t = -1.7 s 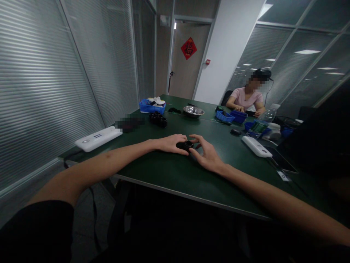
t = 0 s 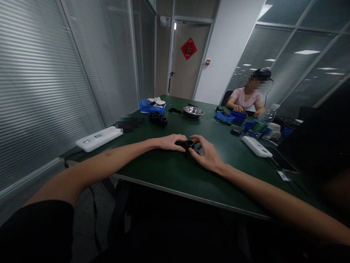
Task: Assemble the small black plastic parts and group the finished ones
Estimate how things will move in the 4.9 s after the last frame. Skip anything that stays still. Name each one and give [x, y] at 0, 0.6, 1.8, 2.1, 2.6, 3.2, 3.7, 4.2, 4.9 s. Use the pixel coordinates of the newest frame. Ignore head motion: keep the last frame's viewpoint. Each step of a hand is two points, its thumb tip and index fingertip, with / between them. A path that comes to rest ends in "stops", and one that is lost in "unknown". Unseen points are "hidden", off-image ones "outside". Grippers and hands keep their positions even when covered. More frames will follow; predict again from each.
right hand: [191, 150]/[191, 138] [191, 150]/[190, 139] [191, 150]/[188, 145] [190, 150]/[190, 141] [191, 150]/[191, 145] [191, 150]/[190, 141] [189, 150]/[190, 141] stops

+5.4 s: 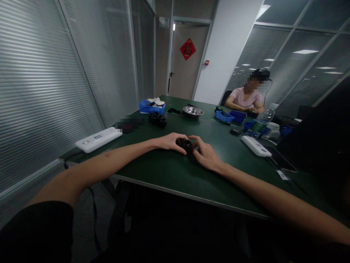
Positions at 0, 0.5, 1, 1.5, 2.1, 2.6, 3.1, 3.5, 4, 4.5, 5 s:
small black plastic assembly: [184, 144] [184, 144] [184, 144] [184, 144] [183, 143] [155, 124] hidden hidden hidden hidden hidden
left hand: [186, 155]/[190, 145] [186, 154]/[190, 145] [186, 154]/[190, 145] [186, 154]/[191, 144] [185, 154]/[190, 144] [160, 132]/[157, 127] unknown

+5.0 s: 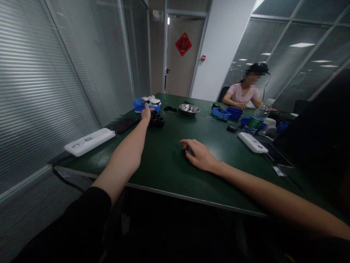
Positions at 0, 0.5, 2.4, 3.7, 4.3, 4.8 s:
small black plastic assembly: hidden hidden [154, 121] [181, 146] stops
left hand: [145, 102]/[154, 110] [148, 102]/[153, 110] [158, 126]/[152, 118] [188, 154]/[184, 149] [188, 155]/[190, 147] [187, 156]/[188, 148]

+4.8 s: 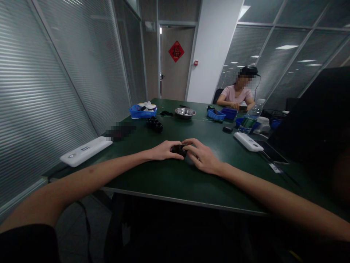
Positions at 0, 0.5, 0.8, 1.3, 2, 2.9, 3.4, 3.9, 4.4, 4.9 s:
right hand: [189, 154]/[182, 151] [188, 155]/[182, 152] [186, 158]/[183, 154] [189, 155]/[184, 152] [189, 155]/[187, 145] [189, 157]/[186, 149] stops

